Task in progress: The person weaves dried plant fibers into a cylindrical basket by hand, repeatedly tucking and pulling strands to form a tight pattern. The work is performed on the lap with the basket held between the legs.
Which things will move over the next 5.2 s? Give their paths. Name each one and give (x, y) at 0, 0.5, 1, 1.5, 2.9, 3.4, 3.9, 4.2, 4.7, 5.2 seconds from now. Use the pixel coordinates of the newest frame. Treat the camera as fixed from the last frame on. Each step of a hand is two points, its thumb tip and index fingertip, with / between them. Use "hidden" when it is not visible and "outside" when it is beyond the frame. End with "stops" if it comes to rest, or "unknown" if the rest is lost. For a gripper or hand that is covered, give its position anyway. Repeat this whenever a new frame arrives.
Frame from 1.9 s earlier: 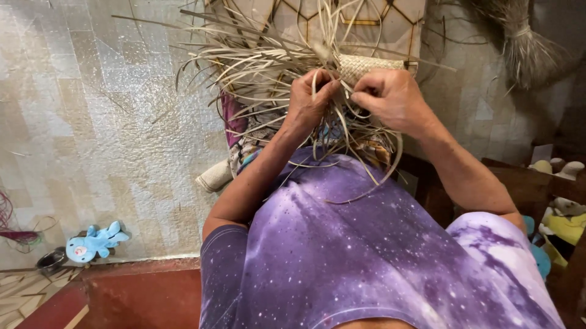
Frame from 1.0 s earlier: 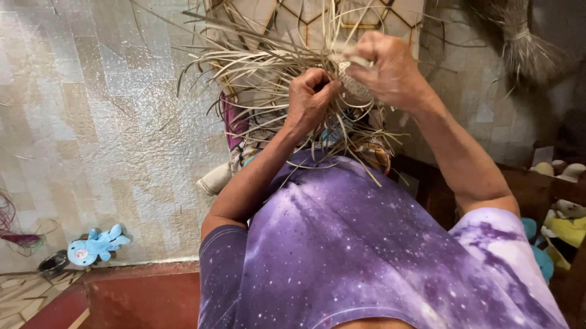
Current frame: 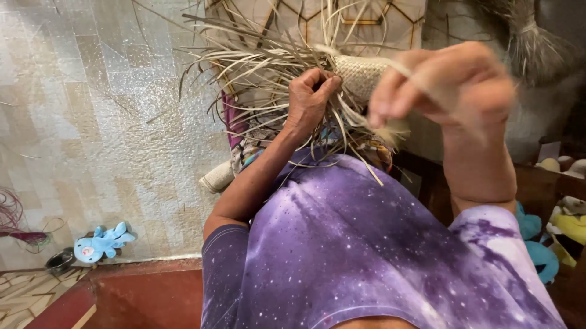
left hand: (338, 77)/(331, 91) (342, 83)/(326, 94) (341, 78)/(319, 83) (336, 78)/(312, 79) (330, 88)/(333, 94) (339, 86)/(339, 91) (343, 80)/(333, 83) (336, 86)/(338, 86) (340, 85)/(338, 91) (340, 90)/(339, 90)
right hand: (448, 108)/(396, 117) (351, 74)/(344, 67) (337, 73)/(331, 74) (337, 67)/(338, 67) (356, 91)/(357, 53) (335, 80)/(333, 69) (331, 67)/(326, 70) (332, 63)/(334, 74) (349, 91)/(343, 92) (345, 85)/(346, 87)

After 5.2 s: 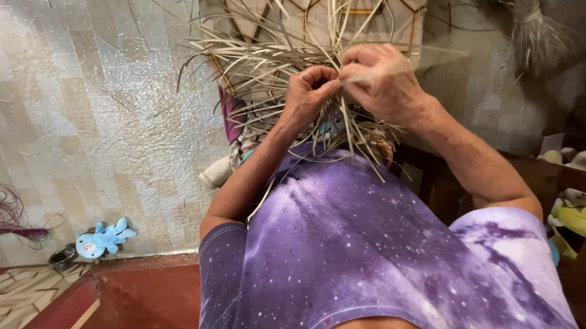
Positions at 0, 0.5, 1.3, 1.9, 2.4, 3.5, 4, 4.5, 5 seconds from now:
woven straw basket with loose strands: (355, 71) (350, 87) (354, 87) (355, 76) (353, 87) (358, 90) (361, 77) (349, 61) (349, 55)
left hand: (339, 85)/(338, 85) (335, 78)/(329, 89) (336, 80)/(332, 87) (339, 78)/(336, 91) (334, 90)/(327, 96) (339, 85)/(331, 95) (351, 82)/(339, 95) (335, 72)/(330, 77) (338, 65)/(315, 44)
right hand: (344, 80)/(345, 81) (323, 58)/(324, 62) (330, 63)/(334, 64) (353, 92)/(342, 76) (325, 63)/(329, 66) (331, 69)/(336, 67) (357, 108)/(354, 110) (343, 81)/(352, 66) (349, 64)/(354, 63)

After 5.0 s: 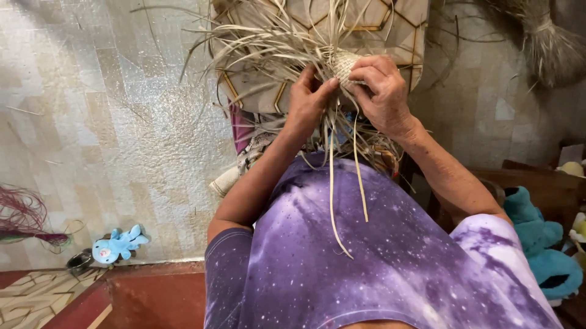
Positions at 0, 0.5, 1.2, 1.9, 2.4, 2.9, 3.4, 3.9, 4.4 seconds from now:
woven straw basket with loose strands: (348, 69) (344, 68) (344, 75) (349, 80) stops
left hand: (337, 79)/(317, 59) (333, 80)/(327, 79) (331, 75)/(321, 89) (330, 87)/(322, 93) (326, 94)/(329, 99) (332, 94)/(335, 100) (331, 92)/(331, 96) (327, 89)/(319, 101) (330, 93)/(334, 96)
right hand: (347, 78)/(352, 78) (337, 73)/(330, 68) (321, 90)/(321, 91) (347, 105)/(353, 58) (344, 103)/(353, 58) (330, 84)/(328, 81) (327, 77)/(336, 83) stops

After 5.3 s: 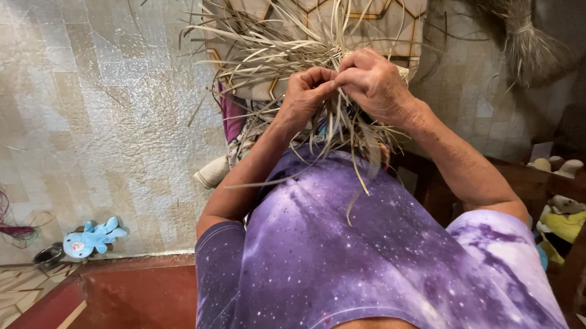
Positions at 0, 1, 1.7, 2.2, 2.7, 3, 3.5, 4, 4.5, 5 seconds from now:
woven straw basket with loose strands: (357, 71) (358, 84) (358, 86) (358, 82) (356, 83) (357, 87) (358, 89) (354, 81) stops
left hand: (341, 81)/(340, 84) (337, 82)/(336, 91) (339, 79)/(336, 91) (342, 82)/(336, 95) (345, 90)/(337, 99) (345, 93)/(335, 99) (342, 88)/(329, 99) (338, 79)/(333, 85) (338, 74)/(322, 91) (339, 74)/(340, 83)
right hand: (337, 80)/(339, 83) (333, 46)/(343, 55) (350, 63)/(342, 64) (368, 101)/(354, 78) (350, 92)/(342, 77) (346, 76)/(342, 82) (337, 63)/(334, 71) (343, 68)/(340, 68) (336, 73)/(336, 64) (340, 64)/(340, 68)

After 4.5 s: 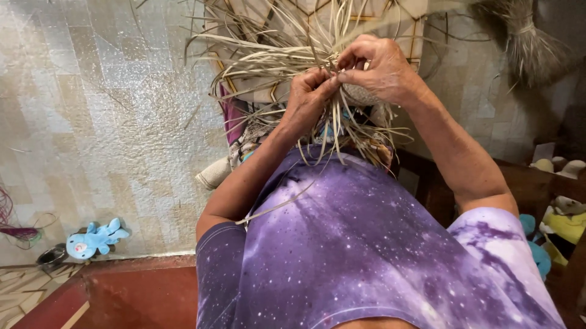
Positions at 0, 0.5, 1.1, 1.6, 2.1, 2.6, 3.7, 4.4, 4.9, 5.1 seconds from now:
woven straw basket with loose strands: (357, 87) (353, 85) (360, 57) (363, 60) (363, 73) (356, 78) (355, 85) (357, 79) stops
left hand: (340, 78)/(324, 95) (341, 78)/(342, 87) (347, 59)/(347, 63) (335, 59)/(325, 77) (341, 83)/(331, 87) (338, 88)/(325, 99) (336, 82)/(333, 85) (333, 86)/(327, 93) (328, 98)/(328, 100) (331, 98)/(334, 99)
right hand: (337, 77)/(338, 68) (342, 68)/(341, 72) (350, 55)/(351, 43) (344, 98)/(344, 96) (357, 125)/(346, 121) (344, 34)/outside (339, 74)/(339, 75) (354, 93)/(353, 67) (354, 94)/(352, 59) (343, 86)/(336, 83)

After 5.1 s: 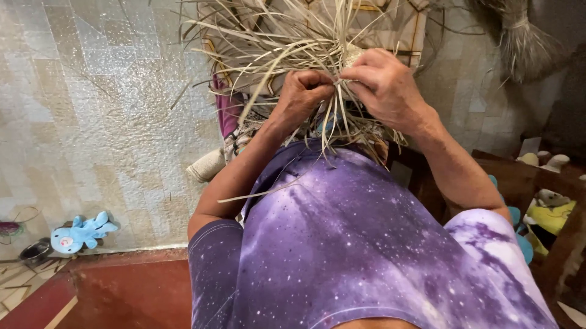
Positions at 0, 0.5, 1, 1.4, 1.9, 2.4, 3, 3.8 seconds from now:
woven straw basket with loose strands: (359, 68) (360, 69) (359, 68) (357, 67) (361, 66) (356, 81) stops
left hand: (333, 91)/(337, 92) (336, 86)/(335, 92) (336, 80)/(340, 83) (333, 81)/(339, 77) (339, 83)/(342, 82) (339, 82)/(335, 89) (341, 87)/(339, 85) (335, 82)/(334, 89)
right hand: (347, 78)/(340, 75) (333, 72)/(338, 76) (332, 68)/(340, 74) (332, 89)/(338, 89) (340, 82)/(336, 84) (329, 50)/(327, 59) (331, 70)/(335, 72) (360, 85)/(348, 77)

